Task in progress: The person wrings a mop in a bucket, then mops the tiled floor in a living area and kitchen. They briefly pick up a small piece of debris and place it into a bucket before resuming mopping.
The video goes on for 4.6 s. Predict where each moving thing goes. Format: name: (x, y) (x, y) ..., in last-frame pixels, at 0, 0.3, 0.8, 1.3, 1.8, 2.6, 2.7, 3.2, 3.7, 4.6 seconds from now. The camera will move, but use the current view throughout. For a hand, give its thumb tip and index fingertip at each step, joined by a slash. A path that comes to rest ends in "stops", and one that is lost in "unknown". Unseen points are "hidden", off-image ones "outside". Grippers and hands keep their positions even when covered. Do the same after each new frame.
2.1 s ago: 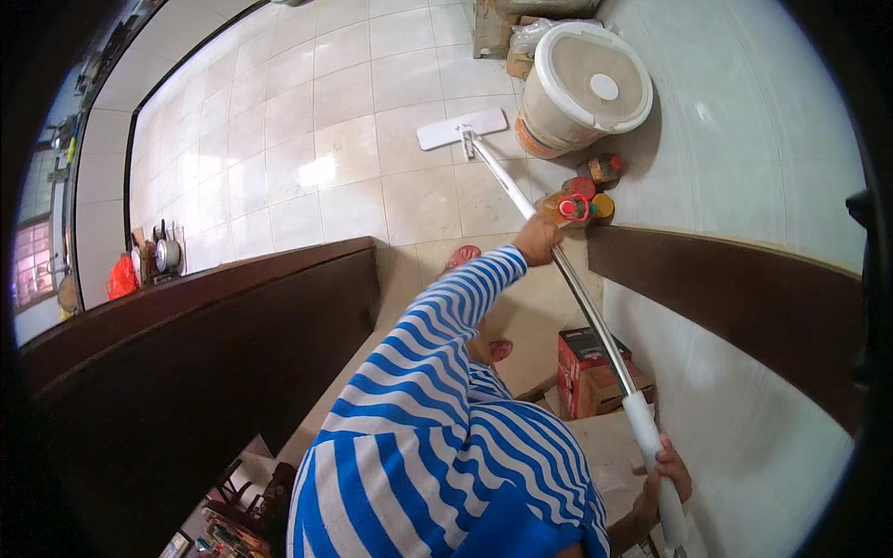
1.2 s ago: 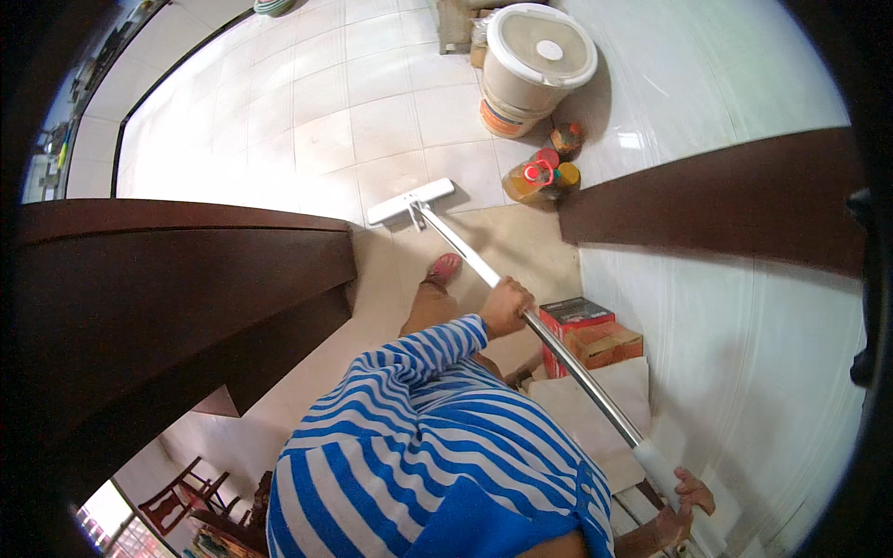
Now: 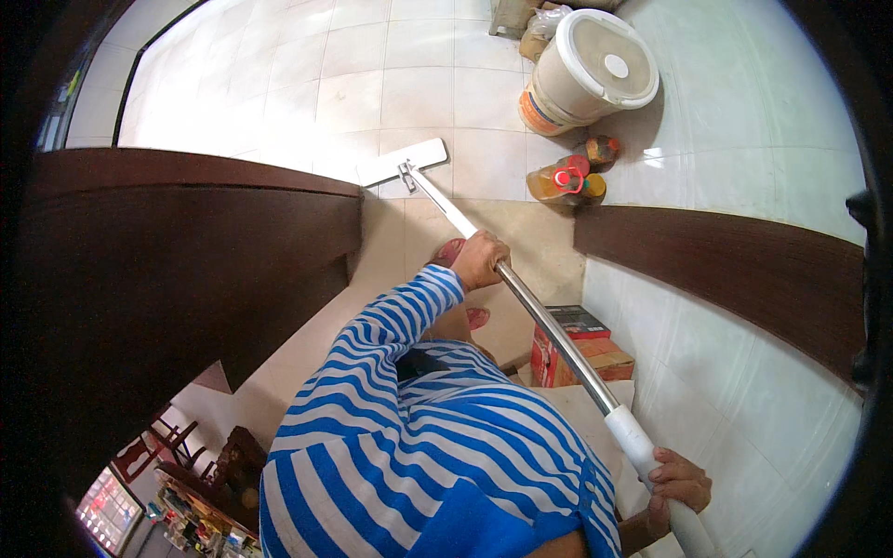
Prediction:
white flat mop with metal handle: (512, 279) (511, 320) (484, 293) (470, 339) (548, 319) (583, 283) (590, 285) (608, 262) (586, 209) (236, 54)
left hand: (502, 269)/(499, 264) (509, 294)/(505, 295) (486, 261)/(479, 259) (468, 291)/(458, 300) (548, 301)/(539, 301) (571, 288)/(571, 282) (575, 286)/(572, 279) (600, 258)/(585, 250) (577, 203)/(564, 202) (246, 84)/(243, 91)
right hand: (649, 496)/(662, 490) (632, 551)/(654, 535) (608, 508)/(627, 502) (650, 544)/(657, 531) (723, 542)/(722, 528) (776, 509)/(780, 503) (777, 500)/(777, 490) (818, 483)/(805, 472) unknown

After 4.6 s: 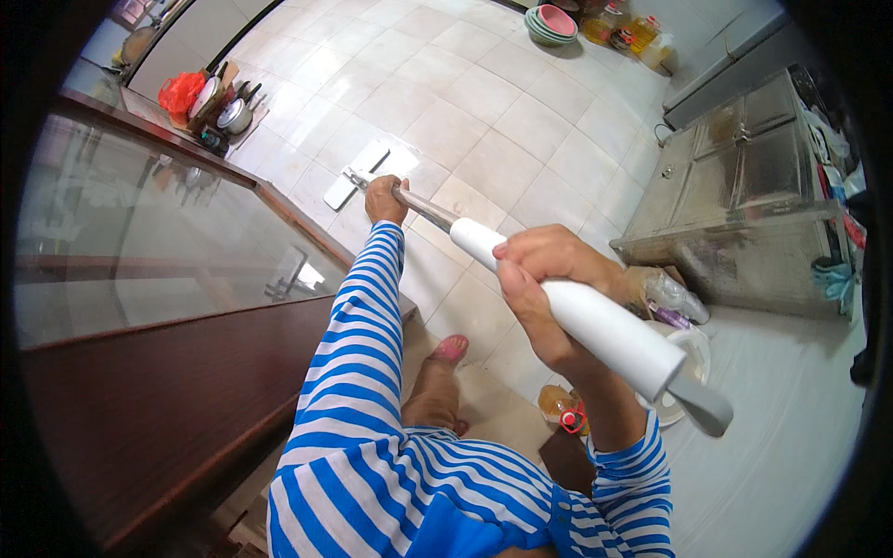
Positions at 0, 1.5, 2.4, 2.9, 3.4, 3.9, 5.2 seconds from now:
white flat mop with metal handle: (435, 215) (448, 169) (553, 453) outside (482, 551) outside outside
left hand: (404, 184)/(397, 188) (427, 151)/(421, 158) (544, 413)/(541, 408) (509, 537)/(511, 533) (474, 511)/(476, 508) (440, 548)/(445, 549) outside
right hand: (503, 279)/(518, 280) (534, 185)/(543, 193) outside outside outside outside outside

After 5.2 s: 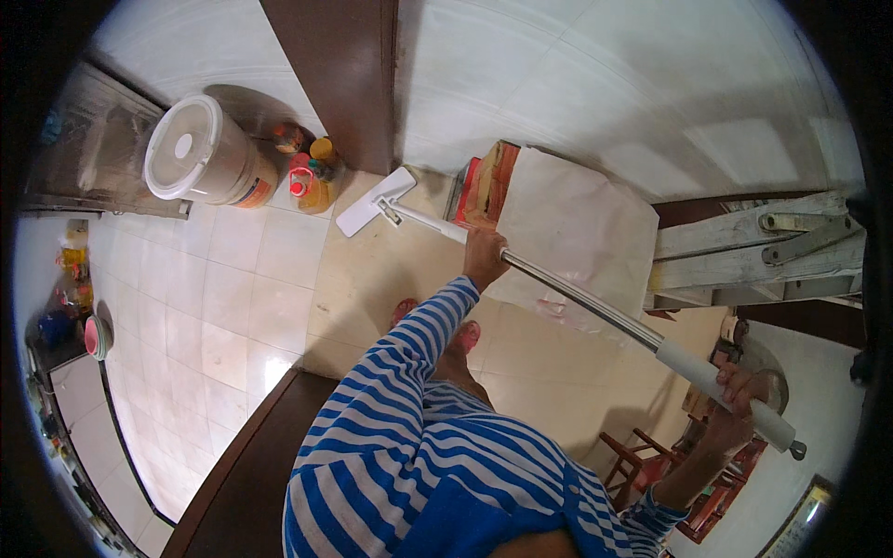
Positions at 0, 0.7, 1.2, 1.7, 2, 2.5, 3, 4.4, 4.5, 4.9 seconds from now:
white flat mop with metal handle: (523, 265) (541, 332) (475, 198) (541, 291) (473, 310) (508, 359) (540, 323) (439, 299) (471, 304) (543, 313)
left hand: (506, 258)/(503, 253) (518, 319)/(519, 311) (468, 202)/(459, 202) (523, 289)/(522, 282) (463, 310)/(461, 303) (489, 340)/(484, 337) (521, 306)/(515, 296) (413, 279)/(410, 278) (446, 281)/(439, 280) (521, 288)/(518, 281)
right hand: (737, 403)/(737, 409) (741, 455)/(738, 457) (769, 216)/(770, 235) (757, 399)/(759, 391) (743, 372)/(739, 384) (740, 384)/(735, 380) (773, 379)/(771, 381) (656, 336)/(657, 336) (694, 348)/(692, 348) (727, 434)/(732, 408)

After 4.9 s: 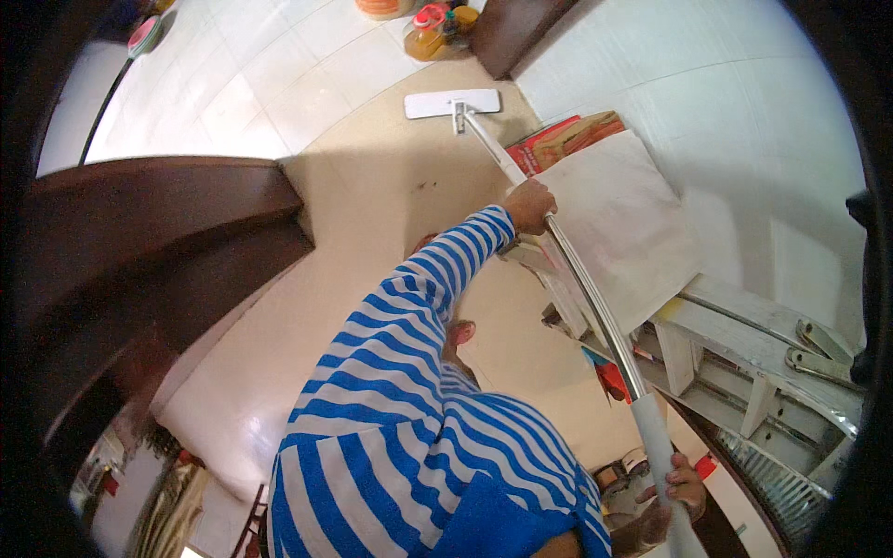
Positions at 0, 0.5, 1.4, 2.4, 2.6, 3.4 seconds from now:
white flat mop with metal handle: (561, 239) (559, 399) (405, 304) (368, 370) (354, 380) (305, 429)
left hand: (543, 224)/(545, 216) (540, 364)/(543, 358) (402, 239)/(393, 240) (394, 281)/(385, 283) (389, 283)/(375, 282) (348, 292)/(340, 299)
right hand: (656, 509)/(675, 484) (667, 554)/(684, 540) (534, 509)/(543, 507) outside outside outside

